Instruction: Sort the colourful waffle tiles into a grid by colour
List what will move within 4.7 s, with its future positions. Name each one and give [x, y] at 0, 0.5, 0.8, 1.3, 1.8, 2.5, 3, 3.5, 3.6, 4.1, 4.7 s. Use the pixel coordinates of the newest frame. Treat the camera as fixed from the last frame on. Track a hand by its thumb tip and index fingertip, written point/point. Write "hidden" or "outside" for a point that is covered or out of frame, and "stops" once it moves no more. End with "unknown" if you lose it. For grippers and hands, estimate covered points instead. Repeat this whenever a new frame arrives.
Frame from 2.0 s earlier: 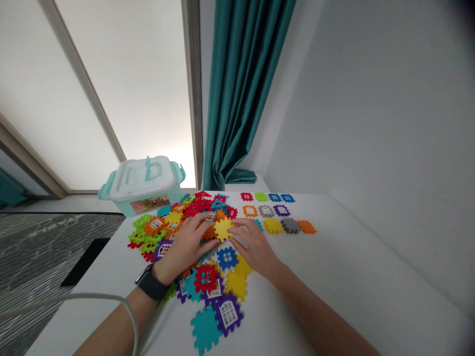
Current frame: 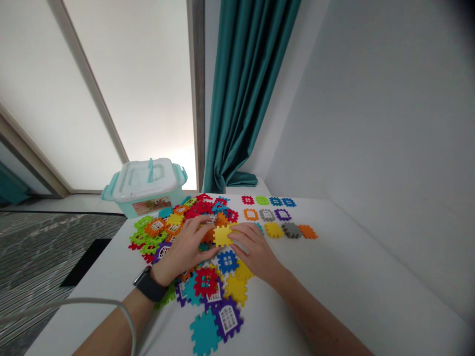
solid yellow waffle tile: [223, 236] [223, 236] [222, 235] [224, 242] [223, 243] [225, 239] [225, 238] [228, 236] [228, 237] [234, 234] [255, 227]
left hand: [216, 247]/[216, 229] [215, 246]/[216, 228] [216, 246]/[217, 228] [214, 234]/[215, 240] [218, 236]/[216, 244] [219, 244]/[220, 239] [219, 249]/[218, 231] [221, 248]/[220, 229] [223, 249]/[221, 230] [230, 247]/[227, 228] [247, 245]/[246, 224]
right hand: [233, 245]/[227, 240] [233, 245]/[228, 241] [234, 243]/[228, 240] [235, 238]/[235, 242] [232, 237]/[235, 247] [237, 244]/[230, 244] [229, 249]/[226, 238] [228, 247]/[228, 232] [228, 248]/[229, 231] [233, 246]/[232, 234] [257, 237]/[253, 226]

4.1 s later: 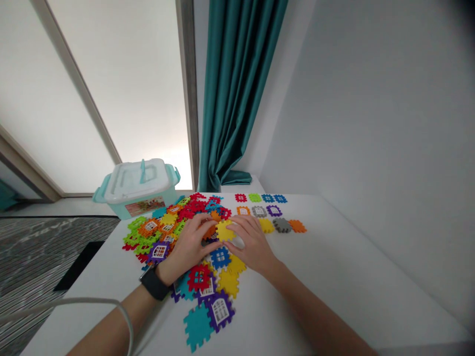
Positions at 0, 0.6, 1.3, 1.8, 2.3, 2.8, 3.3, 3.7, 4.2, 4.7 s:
solid yellow waffle tile: [226, 230] [247, 224] [266, 224] stops
left hand: [222, 243]/[219, 225] [239, 241]/[238, 220] [245, 252]/[246, 248] [244, 254]/[246, 248] [244, 254]/[245, 248] [245, 254]/[244, 249] [233, 242]/[234, 238] [214, 239]/[216, 236] [204, 237]/[207, 234] [205, 239]/[208, 233]
right hand: [225, 243]/[224, 230] [248, 233]/[245, 223] [269, 231]/[265, 220] [269, 231]/[265, 222] [268, 232]/[265, 222] [268, 231]/[266, 221] [258, 234]/[252, 228] [240, 245]/[234, 242] [222, 238]/[218, 239] [222, 240]/[217, 239]

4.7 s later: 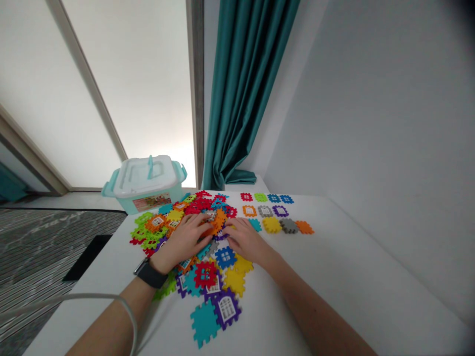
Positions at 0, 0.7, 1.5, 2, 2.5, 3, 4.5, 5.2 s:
purple tile with white window: [220, 236] [221, 235] [223, 231] [220, 227] [221, 229] [221, 228] [225, 233] [223, 235]
left hand: [211, 236]/[214, 231] [218, 236]/[217, 238] [219, 241]/[219, 223] [217, 237]/[216, 220] [217, 237]/[217, 220] [216, 237]/[216, 219] [217, 233]/[217, 237] [216, 229]/[213, 239]
right hand: [228, 238]/[222, 237] [228, 233]/[224, 231] [230, 234]/[226, 222] [230, 236]/[224, 227] [230, 236]/[223, 227] [231, 236]/[224, 229] [232, 231]/[230, 233] [230, 228]/[228, 233]

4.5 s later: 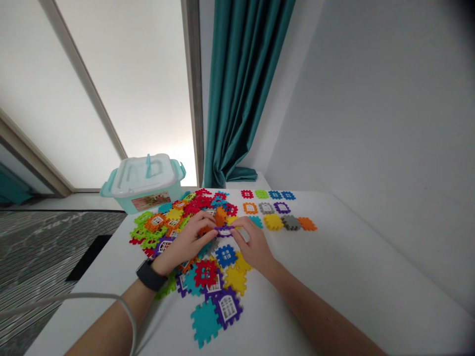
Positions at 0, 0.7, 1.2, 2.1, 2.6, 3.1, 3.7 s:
purple tile with white window: [225, 231] [222, 233] [226, 229] [221, 226] [221, 226] [225, 229] [241, 224]
left hand: [217, 231]/[217, 235] [216, 227]/[212, 237] [218, 231]/[216, 232] [219, 239]/[217, 218] [218, 237]/[217, 216] [221, 240]/[219, 220] [238, 234]/[234, 217]
right hand: [232, 229]/[230, 231] [230, 226]/[228, 231] [234, 233]/[228, 231] [227, 237]/[224, 223] [228, 237]/[224, 223] [227, 239]/[222, 226] [245, 232]/[242, 220]

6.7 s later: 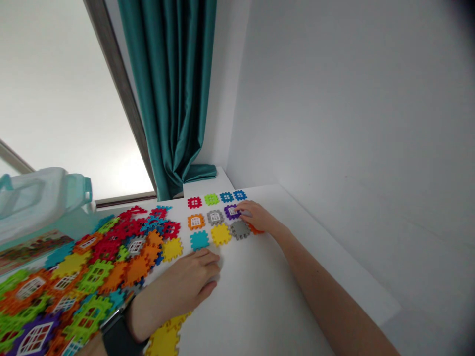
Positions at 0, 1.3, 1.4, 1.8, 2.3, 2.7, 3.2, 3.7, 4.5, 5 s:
solid orange waffle tile: [137, 270] [137, 270] [137, 270] [137, 270] [137, 270] [137, 270] [136, 270] [129, 269] [134, 282] [140, 272]
right hand: [241, 215]/[232, 213] [228, 228]/[217, 229] [224, 231]/[213, 232] [200, 246]/[191, 247] [168, 262]/[160, 259] [169, 269]/[159, 268] [167, 272]/[157, 271] [160, 274]/[149, 269] [144, 294]/[134, 276] [148, 287]/[139, 271]

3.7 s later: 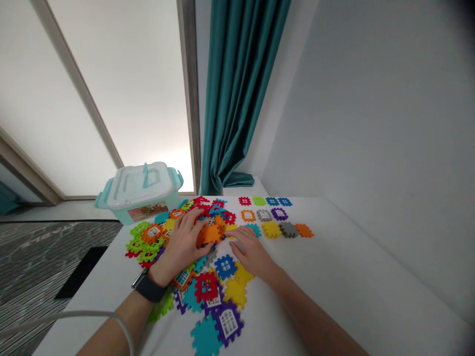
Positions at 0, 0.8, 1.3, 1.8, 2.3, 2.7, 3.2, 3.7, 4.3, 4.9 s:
solid orange waffle tile: [211, 234] [218, 241] [222, 236] [220, 234] [222, 235] [223, 238] [228, 236] [222, 237] stops
left hand: [208, 241]/[208, 225] [215, 248]/[217, 232] [215, 247]/[216, 224] [212, 241]/[214, 224] [213, 244]/[217, 226] [215, 247]/[218, 233] [218, 249]/[220, 228] [217, 247]/[217, 230] [213, 246]/[215, 228] [219, 244]/[213, 231]
right hand: [231, 243]/[223, 238] [224, 252]/[219, 237] [227, 248]/[223, 235] [232, 243]/[226, 232] [234, 241]/[229, 235] [237, 242]/[229, 243] [237, 234]/[236, 238] [232, 241]/[230, 230] [229, 245]/[228, 231] [228, 243]/[230, 233]

